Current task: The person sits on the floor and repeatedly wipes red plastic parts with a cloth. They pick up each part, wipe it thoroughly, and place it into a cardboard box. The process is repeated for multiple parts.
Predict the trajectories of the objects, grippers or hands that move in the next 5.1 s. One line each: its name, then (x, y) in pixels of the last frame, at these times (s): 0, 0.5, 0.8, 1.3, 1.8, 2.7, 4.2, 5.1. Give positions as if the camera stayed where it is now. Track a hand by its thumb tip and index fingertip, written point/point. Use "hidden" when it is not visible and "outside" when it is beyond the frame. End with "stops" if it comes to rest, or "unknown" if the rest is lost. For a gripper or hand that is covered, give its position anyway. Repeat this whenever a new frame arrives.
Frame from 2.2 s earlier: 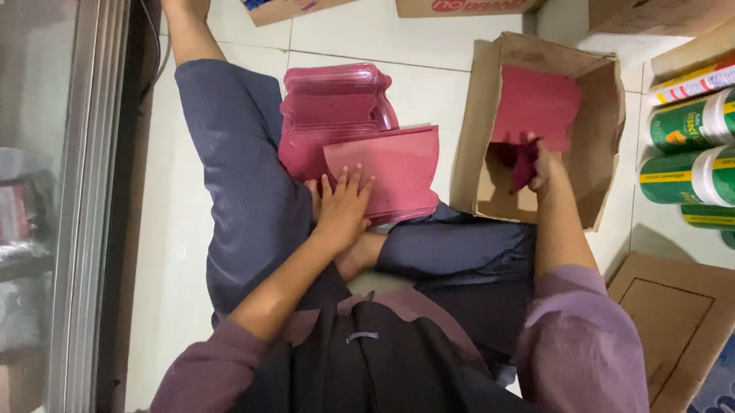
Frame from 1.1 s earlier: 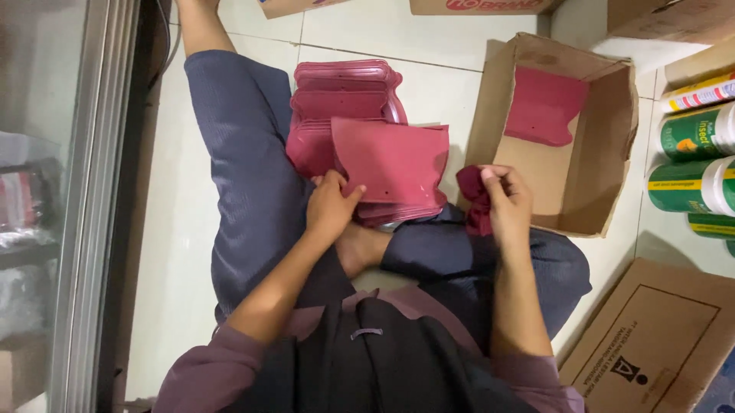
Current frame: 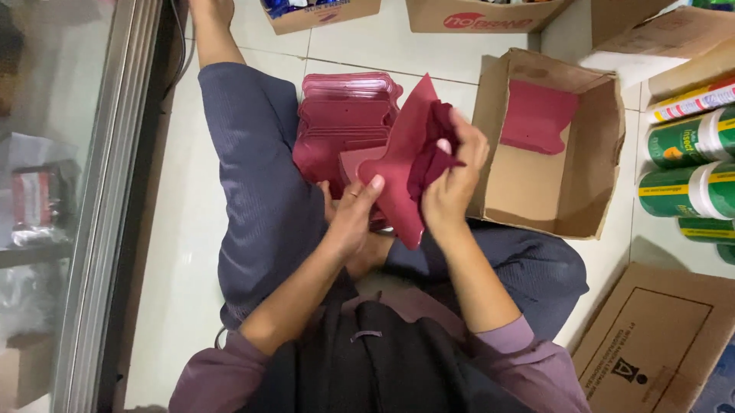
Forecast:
dark maroon cloth: (433, 155) (423, 127) (439, 120) (413, 170) (388, 165) (371, 182) (463, 237) (387, 152)
red plastic sheet part: (402, 161) (391, 165) (399, 181) (405, 179) (415, 183) (421, 169) (416, 146) (421, 169)
left hand: (359, 182)/(342, 171) (364, 187)/(336, 177) (360, 184)/(322, 174) (380, 185)/(333, 180) (363, 185)/(330, 175) (342, 130)/(372, 141) (355, 134)/(378, 141) (373, 189)/(333, 180)
right hand: (447, 144)/(454, 110) (404, 162)/(422, 120) (428, 154)/(435, 115) (405, 191)/(414, 148) (380, 195)/(387, 153) (363, 216)/(364, 180) (465, 193)/(470, 202) (376, 178)/(368, 146)

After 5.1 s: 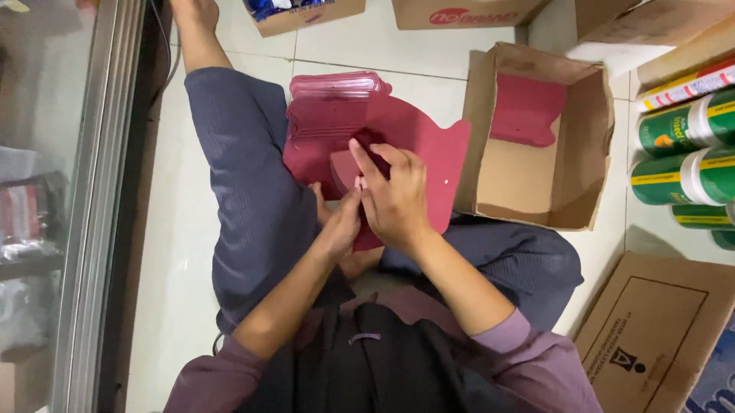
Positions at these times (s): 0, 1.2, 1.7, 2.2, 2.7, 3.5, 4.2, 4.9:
dark maroon cloth: (372, 151) (413, 181) (452, 175) (495, 171) (530, 167) (502, 156) (450, 161) (410, 189)
red plastic sheet part: (411, 166) (370, 139) (360, 136) (461, 239) (551, 118) (526, 106) stops
red plastic sheet part: (346, 170) (346, 170) (346, 170) (346, 170) (346, 170) (346, 170) (398, 166) (380, 224)
left hand: (363, 189)/(324, 181) (324, 145)/(362, 142) (310, 144)/(342, 137) (400, 210)/(438, 191) (378, 216)/(370, 173) (370, 221)/(380, 188) (377, 152)/(386, 167) (357, 201)/(362, 181)
right hand: (363, 178)/(353, 146) (412, 193)/(412, 170) (456, 182)/(454, 166) (512, 198)/(499, 203) (546, 136)/(535, 144) (493, 131)/(501, 146) (463, 151)/(447, 131) (401, 180)/(414, 171)

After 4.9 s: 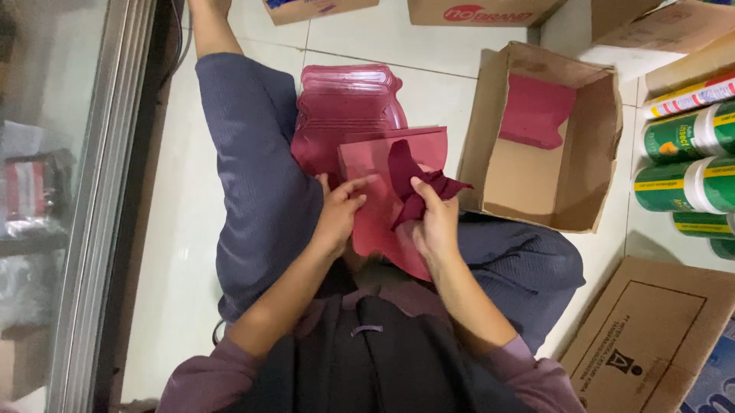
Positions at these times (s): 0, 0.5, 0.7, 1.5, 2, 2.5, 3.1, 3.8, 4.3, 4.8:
dark maroon cloth: (416, 184) (379, 181) (390, 186) (425, 170) (372, 189) (417, 137) (488, 134) (426, 130) (447, 118) (369, 158)
red plastic sheet part: (385, 218) (382, 184) (393, 182) (399, 191) (394, 181) (395, 179) (404, 186) (403, 187) (403, 186) (417, 174)
left hand: (362, 194)/(368, 175) (374, 167)/(356, 159) (370, 167)/(364, 159) (380, 172)/(388, 156) (358, 159)/(320, 174) (360, 167)/(321, 173) (368, 180)/(326, 174) (351, 186)/(319, 175) (347, 171)/(321, 169) (353, 151)/(325, 158)
right hand: (408, 174)/(421, 166) (415, 177)/(433, 157) (415, 178)/(414, 160) (428, 173)/(440, 161) (364, 209)/(372, 172) (402, 173)/(409, 131) (510, 124)/(505, 100) (408, 166)/(424, 118) (423, 149)/(442, 111) (362, 187)/(356, 158)

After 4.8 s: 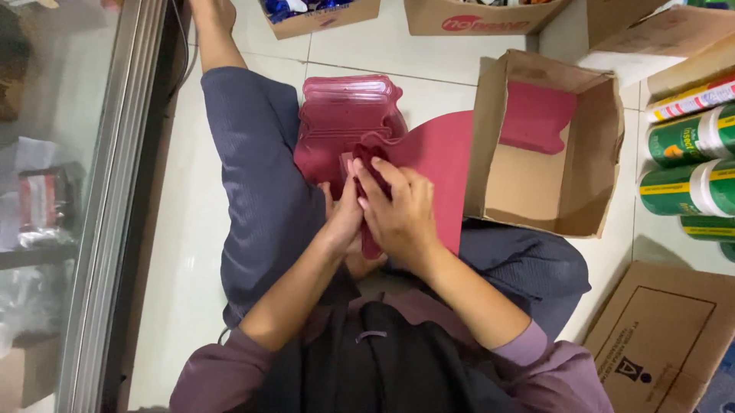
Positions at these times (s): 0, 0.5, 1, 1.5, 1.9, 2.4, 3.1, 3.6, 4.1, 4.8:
dark maroon cloth: (370, 166) (385, 192) (415, 195) (459, 184) (478, 221) (393, 183) (444, 130) (379, 154) (377, 199) (448, 175)
red plastic sheet part: (418, 181) (403, 161) (394, 147) (372, 139) (415, 148) (406, 156) (407, 180) (430, 191) (411, 154) (383, 138)
left hand: (354, 160)/(327, 167) (341, 142)/(393, 154) (338, 130)/(381, 134) (306, 129)/(350, 126) (365, 153)/(353, 163) (367, 148)/(329, 167) (363, 196)/(327, 182) (377, 195)/(388, 181) (335, 169)/(318, 180) (340, 134)/(322, 171)
right hand: (363, 195)/(357, 167) (380, 204)/(380, 175) (412, 206)/(405, 189) (461, 200)/(460, 178) (463, 199)/(470, 199) (384, 196)/(383, 180) (423, 154)/(435, 122) (364, 173)/(363, 147) (364, 206)/(371, 185) (444, 187)/(444, 162)

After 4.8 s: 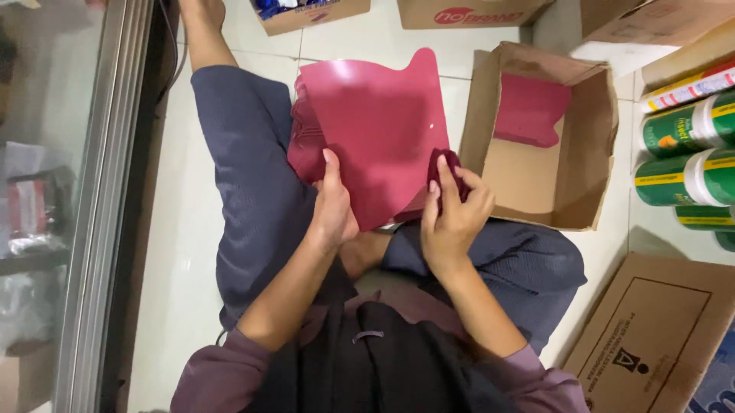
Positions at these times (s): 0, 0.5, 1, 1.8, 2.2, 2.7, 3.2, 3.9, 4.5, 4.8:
dark maroon cloth: (443, 172) (473, 179) (486, 171) (498, 163) (508, 156) (446, 202) (415, 201) (372, 201) (371, 180) (427, 136)
red plastic sheet part: (377, 135) (357, 128) (463, 203) (532, 112) stops
red plastic sheet part: (348, 169) (348, 169) (348, 169) (348, 169) (348, 169) (391, 173) (391, 149) (402, 165) (404, 173) (394, 188)
left hand: (333, 132)/(317, 170) (352, 158)/(339, 138) (396, 203)/(416, 170) (372, 212)/(364, 183) (366, 209)/(353, 190) (365, 220)/(354, 209) (406, 201)/(393, 173) (364, 158)/(347, 172) (353, 146)/(329, 162) (355, 186)/(320, 185)
right hand: (439, 184)/(438, 159) (476, 178)/(476, 166) (512, 192)/(503, 188) (506, 140)/(507, 152) (524, 124)/(528, 132) (445, 184)/(447, 184) (417, 195)/(418, 183) (366, 224)/(358, 198) (371, 198)/(356, 166) (407, 160)/(421, 124)

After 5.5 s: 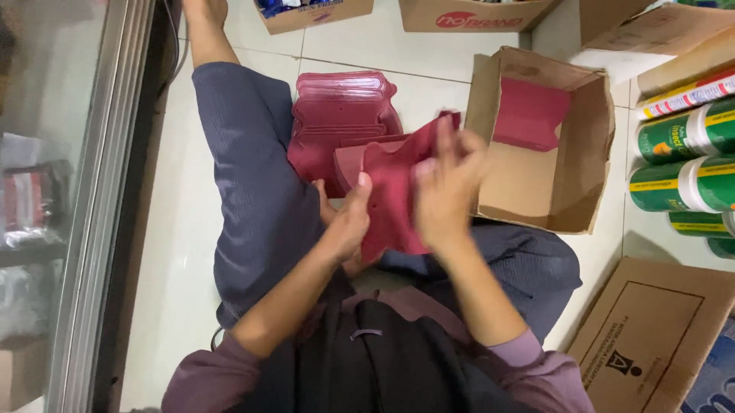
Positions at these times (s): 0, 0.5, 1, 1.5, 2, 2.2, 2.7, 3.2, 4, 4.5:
dark maroon cloth: (446, 128) (429, 130) (368, 177) (439, 141) (374, 187) (399, 178) (388, 212) (451, 226) (413, 158) (510, 135)
red plastic sheet part: (404, 188) (401, 191) (411, 189) (400, 187) (411, 164) (398, 151) (387, 140) (397, 150) (398, 166) (406, 171)
left hand: (367, 191)/(321, 183) (356, 189)/(320, 180) (350, 189)/(321, 179) (349, 186)/(321, 179) (359, 157)/(324, 172) (352, 136)/(348, 153) (321, 129)/(366, 126) (341, 134)/(362, 137) (359, 176)/(317, 178) (360, 186)/(353, 170)
right hand: (426, 165)/(441, 120) (404, 170)/(423, 125) (360, 210)/(349, 175) (419, 174)/(436, 133) (369, 214)/(370, 179) (402, 205)/(391, 174) (387, 228)/(384, 205) (451, 195)/(452, 190) (399, 170)/(395, 148) (504, 151)/(515, 121)

